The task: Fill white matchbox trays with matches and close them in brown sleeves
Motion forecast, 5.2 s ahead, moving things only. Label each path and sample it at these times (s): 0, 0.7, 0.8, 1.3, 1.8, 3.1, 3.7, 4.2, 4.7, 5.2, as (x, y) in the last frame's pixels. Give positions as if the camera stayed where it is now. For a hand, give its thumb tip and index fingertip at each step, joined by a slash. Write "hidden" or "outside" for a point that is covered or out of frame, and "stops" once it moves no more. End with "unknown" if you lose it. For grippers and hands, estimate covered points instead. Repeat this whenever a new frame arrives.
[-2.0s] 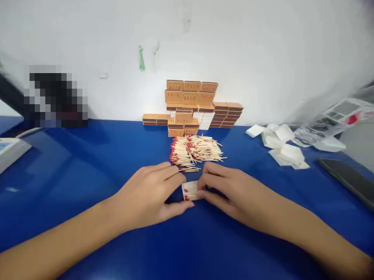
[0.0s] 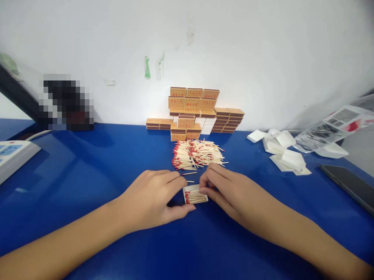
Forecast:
white matchbox tray: (195, 194) (199, 213) (197, 211) (192, 188) (198, 211) (196, 191) stops
pair of red-tipped matches: (189, 174) (189, 174) (189, 175) (193, 186) hidden hidden hidden hidden hidden hidden
small bunch of red-tipped matches: hidden hidden hidden hidden (187, 167) (194, 190) (193, 189) (192, 193) (194, 194) (196, 193)
left hand: (191, 204)/(182, 192) (195, 224)/(186, 209) (194, 222)/(184, 207) (188, 198)/(179, 188) (193, 221)/(185, 205) (190, 201)/(185, 187) (189, 202)/(183, 190) (189, 203)/(180, 195) (190, 204)/(179, 195) (190, 204)/(184, 190)
right hand: (203, 188)/(203, 193) (195, 174)/(197, 176) (194, 174)/(193, 173) (201, 181)/(203, 186) (190, 168)/(192, 170) (204, 190)/(206, 194) (202, 185)/(202, 192) (198, 188)/(195, 193) (199, 192)/(200, 197) (208, 198)/(217, 204)

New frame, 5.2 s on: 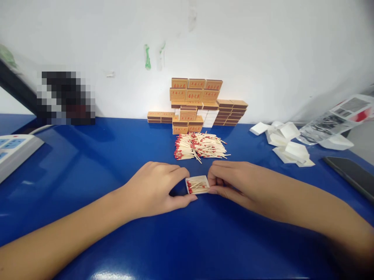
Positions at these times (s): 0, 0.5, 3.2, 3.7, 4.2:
left hand: (192, 195)/(187, 182) (192, 196)/(180, 187) (192, 196)/(186, 184) stops
right hand: (210, 190)/(219, 195) (199, 184)/(200, 188) unknown

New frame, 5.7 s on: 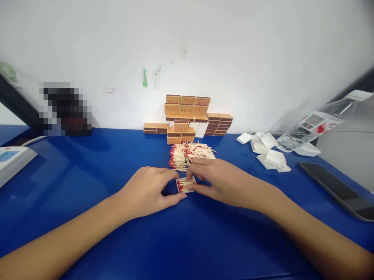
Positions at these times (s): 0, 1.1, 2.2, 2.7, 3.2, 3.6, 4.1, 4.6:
white matchbox tray: (187, 185) (192, 192) (188, 186) stops
small bunch of red-tipped matches: hidden (182, 170) (187, 184) (186, 185) (185, 185) (183, 186) (184, 186) hidden
left hand: (183, 194)/(177, 185) (186, 202)/(180, 193) (184, 195)/(177, 186) (184, 195)/(177, 186) (184, 195)/(177, 187) (184, 194)/(175, 189) (184, 195)/(178, 186) (184, 195)/(177, 186)
right hand: (191, 186)/(193, 185) (183, 170)/(188, 173) (192, 181)/(195, 185) (189, 181)/(191, 186) (187, 183)/(191, 187) (184, 185)/(188, 189) (189, 187)/(194, 191) (190, 184)/(194, 187)

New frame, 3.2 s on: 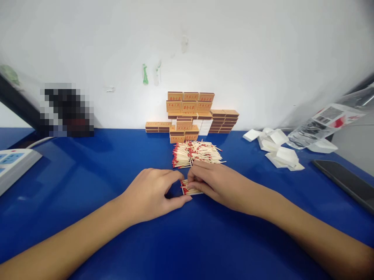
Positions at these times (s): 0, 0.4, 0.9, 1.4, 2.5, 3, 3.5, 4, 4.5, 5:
red-tipped wooden match: hidden hidden hidden hidden hidden hidden hidden (213, 168) (198, 175) hidden
right hand: (192, 182)/(195, 186) (188, 185)/(192, 189) (193, 187)/(198, 191) (194, 183)/(199, 186) (189, 179)/(193, 181) (194, 186)/(200, 190) (195, 184)/(198, 187) (214, 158)/(216, 161) (199, 174)/(205, 178) (213, 157)/(215, 161)

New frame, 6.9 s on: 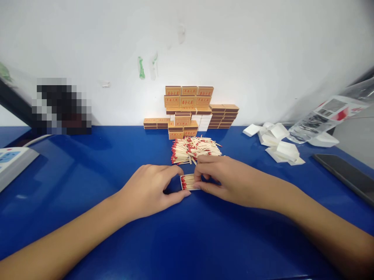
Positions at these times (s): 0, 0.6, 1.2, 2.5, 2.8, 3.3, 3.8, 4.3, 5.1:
right hand: (197, 184)/(203, 188) (198, 181)/(200, 187) (207, 187)/(194, 195) (195, 184)/(203, 188) (203, 189)/(193, 198) (205, 182)/(196, 189) (200, 182)/(203, 187) (198, 182)/(200, 188) (194, 181)/(203, 184)

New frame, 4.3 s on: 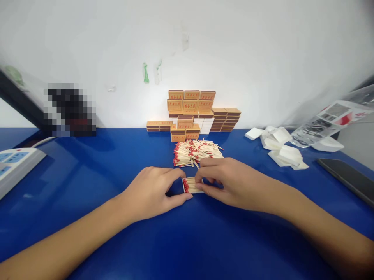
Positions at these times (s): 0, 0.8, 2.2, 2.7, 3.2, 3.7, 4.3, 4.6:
small bunch of red-tipped matches: hidden hidden (200, 164) (193, 181) (193, 181) (192, 181) hidden hidden
right hand: (200, 184)/(202, 190) (196, 183)/(205, 187) (208, 169)/(212, 172) (204, 185)/(206, 186) (201, 184)/(207, 189) (203, 181)/(203, 187) (206, 165)/(209, 171) (207, 163)/(203, 165)

